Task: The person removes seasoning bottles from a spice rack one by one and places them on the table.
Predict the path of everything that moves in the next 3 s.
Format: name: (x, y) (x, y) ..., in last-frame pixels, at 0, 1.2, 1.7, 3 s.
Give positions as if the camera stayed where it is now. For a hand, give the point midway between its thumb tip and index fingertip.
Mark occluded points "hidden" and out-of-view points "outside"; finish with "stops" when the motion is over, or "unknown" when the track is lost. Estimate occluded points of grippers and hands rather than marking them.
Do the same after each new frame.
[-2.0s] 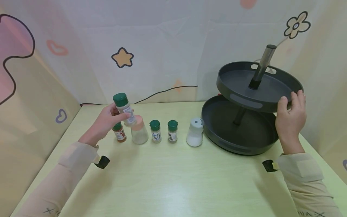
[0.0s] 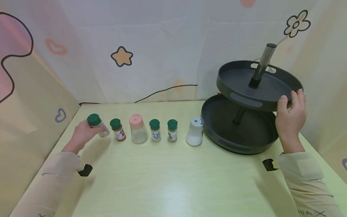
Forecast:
green-capped seasoning bottle with white label: (99, 125) (102, 132) stops
left hand: (108, 123) (110, 131) (111, 131) (108, 128)

